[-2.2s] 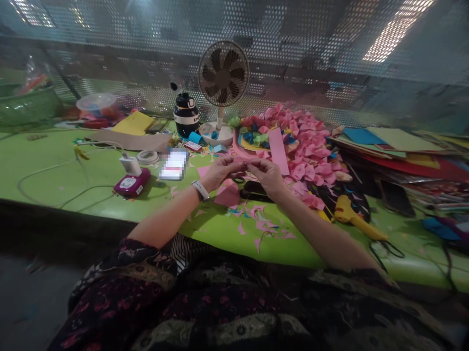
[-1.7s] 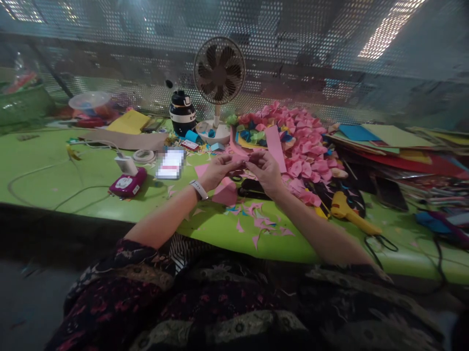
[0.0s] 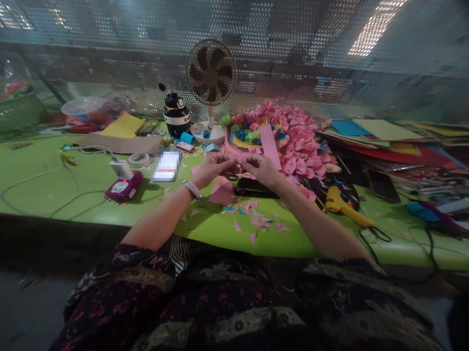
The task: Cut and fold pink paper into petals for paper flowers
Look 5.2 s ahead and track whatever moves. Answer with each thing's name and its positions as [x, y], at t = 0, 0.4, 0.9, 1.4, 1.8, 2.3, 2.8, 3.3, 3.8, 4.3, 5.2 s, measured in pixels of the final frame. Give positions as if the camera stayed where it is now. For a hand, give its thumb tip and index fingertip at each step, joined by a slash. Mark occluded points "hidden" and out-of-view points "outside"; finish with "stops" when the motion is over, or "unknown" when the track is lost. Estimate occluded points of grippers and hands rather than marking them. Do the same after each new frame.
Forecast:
left hand: [239, 161]/[235, 165] [239, 167]/[237, 170] [235, 161]/[231, 164] [236, 157]/[233, 163] [239, 162]/[234, 165] [238, 163]/[235, 165] [240, 165]/[242, 165] [240, 168]/[244, 167] [241, 169]/[242, 169] [241, 169]/[241, 171] [242, 171]/[240, 174]

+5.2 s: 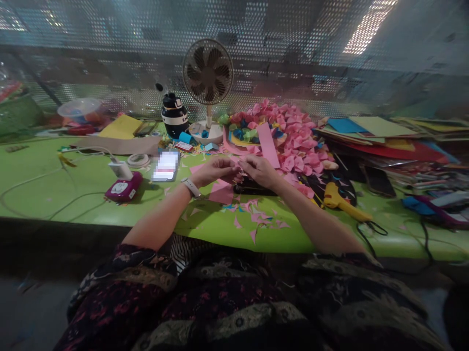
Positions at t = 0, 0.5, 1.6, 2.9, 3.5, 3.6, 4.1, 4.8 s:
folded pink paper petal: [237, 164] [237, 159] [225, 164] [225, 156] [231, 164] stops
black-handled scissors: hidden hidden [235, 168] [245, 170] stops
left hand: [241, 169]/[239, 172] [239, 157]/[237, 164] [226, 163]/[225, 165] [225, 156]/[224, 156] [230, 163]/[230, 165] stops
right hand: [237, 161]/[247, 170] [235, 156]/[245, 165] [240, 174]/[243, 172] [239, 177]/[251, 177] stops

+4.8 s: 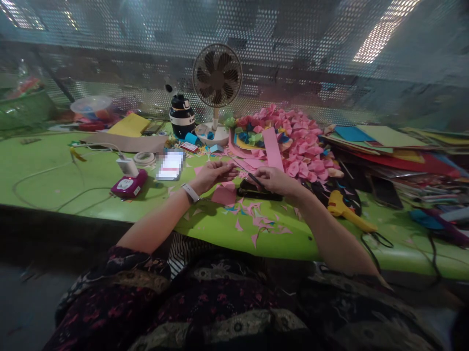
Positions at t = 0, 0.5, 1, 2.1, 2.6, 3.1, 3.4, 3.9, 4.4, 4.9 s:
black-handled scissors: [250, 175] [250, 175] [250, 175] [251, 175] [251, 174] [256, 167] [254, 167] [243, 162] [239, 166] hidden
left hand: [233, 165]/[235, 167] [233, 164]/[233, 166] [235, 166]/[235, 168] [234, 166]/[236, 167] [232, 165]/[233, 167] [228, 160]/[230, 164] [225, 161]/[229, 163] [231, 171]/[231, 164] [229, 165]/[226, 159] [230, 167]/[228, 165]
right hand: [245, 179]/[255, 183] [245, 178]/[256, 184] [244, 180]/[255, 184] [245, 178]/[257, 184] [244, 179]/[257, 185] [249, 171]/[259, 176] [247, 172]/[258, 173] [242, 165]/[250, 167] [245, 170]/[245, 169] [234, 179]/[237, 177]

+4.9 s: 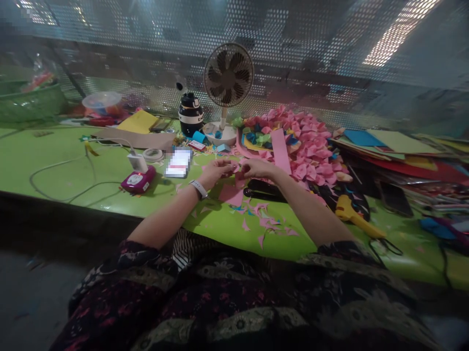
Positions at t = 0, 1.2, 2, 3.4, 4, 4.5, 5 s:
folded pink paper petal: [237, 167] [242, 164] [240, 160] [237, 156] [238, 156] [240, 157] [242, 158]
left hand: [238, 167]/[236, 165] [242, 164]/[240, 163] [235, 162]/[235, 163] [234, 160]/[233, 157] [237, 158]/[236, 158] [239, 159]/[236, 158] [240, 162]/[239, 164]
right hand: [241, 179]/[245, 177] [243, 167]/[247, 172] [243, 161]/[239, 156] [241, 160]/[237, 154] [240, 164]/[234, 158] [242, 155]/[251, 161] [241, 159]/[249, 164]

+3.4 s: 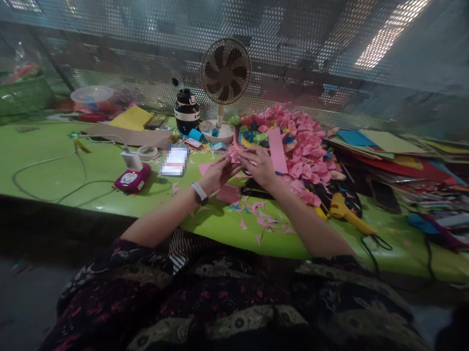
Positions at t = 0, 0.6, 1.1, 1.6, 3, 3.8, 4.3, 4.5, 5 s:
folded pink paper petal: [234, 154] [236, 154] [238, 155] [240, 156] [240, 163] [237, 165] [238, 165] [238, 166] [233, 175]
left hand: [231, 158]/[231, 155] [234, 155]/[233, 156] [237, 157]/[234, 156] [238, 160]/[236, 162] [239, 164]/[237, 167] [238, 169]/[234, 170] [237, 168]/[233, 169] [238, 168]/[233, 169] [236, 175]/[233, 176]
right hand: [238, 158]/[235, 152] [238, 162]/[231, 156] [240, 153]/[248, 159] [238, 157]/[247, 162] [237, 169]/[242, 165] [237, 167]/[241, 167] [237, 168]/[240, 166] [237, 168]/[239, 167] [244, 159]/[246, 158]

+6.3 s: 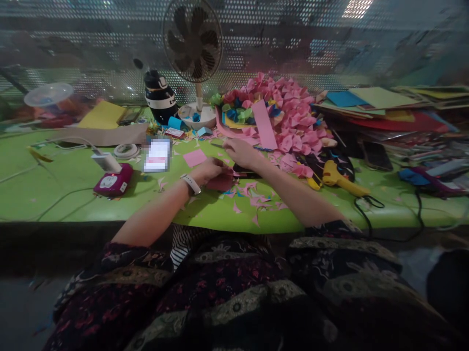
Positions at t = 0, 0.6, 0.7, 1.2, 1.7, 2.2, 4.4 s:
left hand: [237, 172]/[232, 172] [236, 171]/[230, 171] [236, 171]/[230, 171] [235, 171]/[229, 171] [235, 171]/[230, 172] [237, 172]/[231, 172] [251, 151]/[251, 142]

